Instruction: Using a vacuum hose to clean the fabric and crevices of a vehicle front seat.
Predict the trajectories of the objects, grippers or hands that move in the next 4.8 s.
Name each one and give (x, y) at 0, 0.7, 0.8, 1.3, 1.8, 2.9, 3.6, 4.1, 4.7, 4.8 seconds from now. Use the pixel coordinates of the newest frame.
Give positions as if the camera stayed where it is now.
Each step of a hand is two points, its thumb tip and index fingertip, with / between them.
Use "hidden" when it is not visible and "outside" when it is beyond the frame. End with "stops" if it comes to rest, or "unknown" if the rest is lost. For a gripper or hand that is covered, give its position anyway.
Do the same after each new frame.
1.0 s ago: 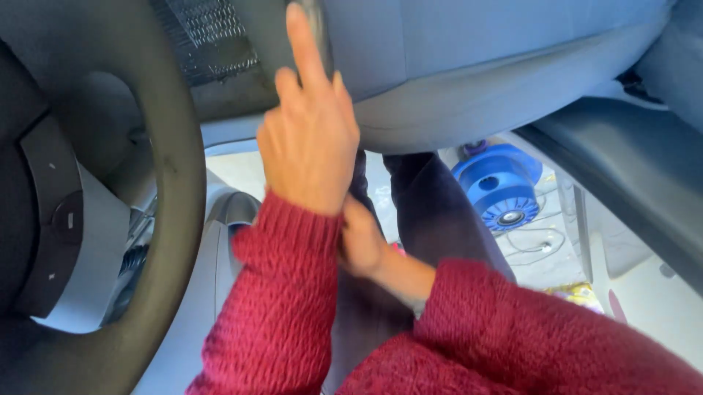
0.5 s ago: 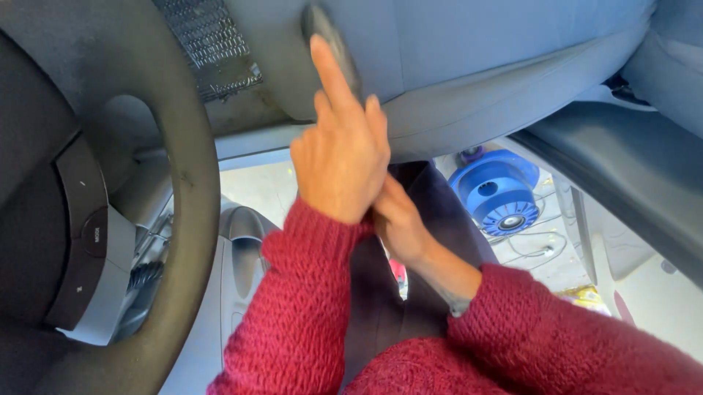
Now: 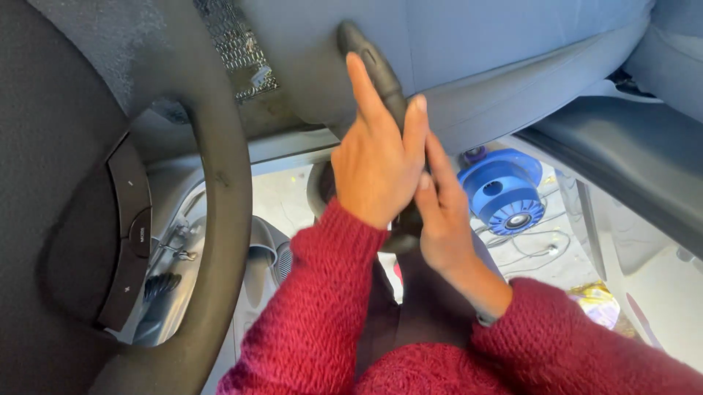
black vacuum hose with nozzle handle: (398, 112) (407, 46) (418, 44) (411, 26) (416, 12) outside outside outside outside outside
left hand: (419, 105)/(342, 57) (402, 3)/outside (404, 5)/outside outside outside outside outside outside outside outside
right hand: (420, 172)/(425, 123) (418, 35)/outside (430, 56)/outside (413, 50)/outside (419, 31)/outside outside outside (416, 63)/outside (370, 106)/(376, 9) (384, 113)/(399, 33)

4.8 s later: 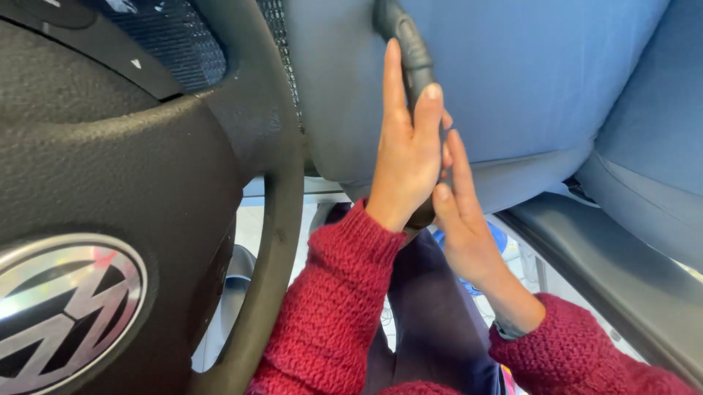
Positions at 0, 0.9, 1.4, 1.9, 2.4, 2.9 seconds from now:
black vacuum hose with nozzle handle: (425, 110) (405, 127) (398, 125) (393, 118) (378, 111) (406, 134)
left hand: (435, 91)/(396, 46) (405, 115)/(364, 68) (398, 113)/(357, 69) (391, 109)/(351, 65) (370, 94)/(343, 48) (404, 109)/(404, 75)
right hand: (441, 187)/(454, 137) (458, 329)/(461, 300) (489, 367)/(482, 341) (495, 368)/(490, 356) (492, 364)/(500, 344) (492, 362)/(496, 358)

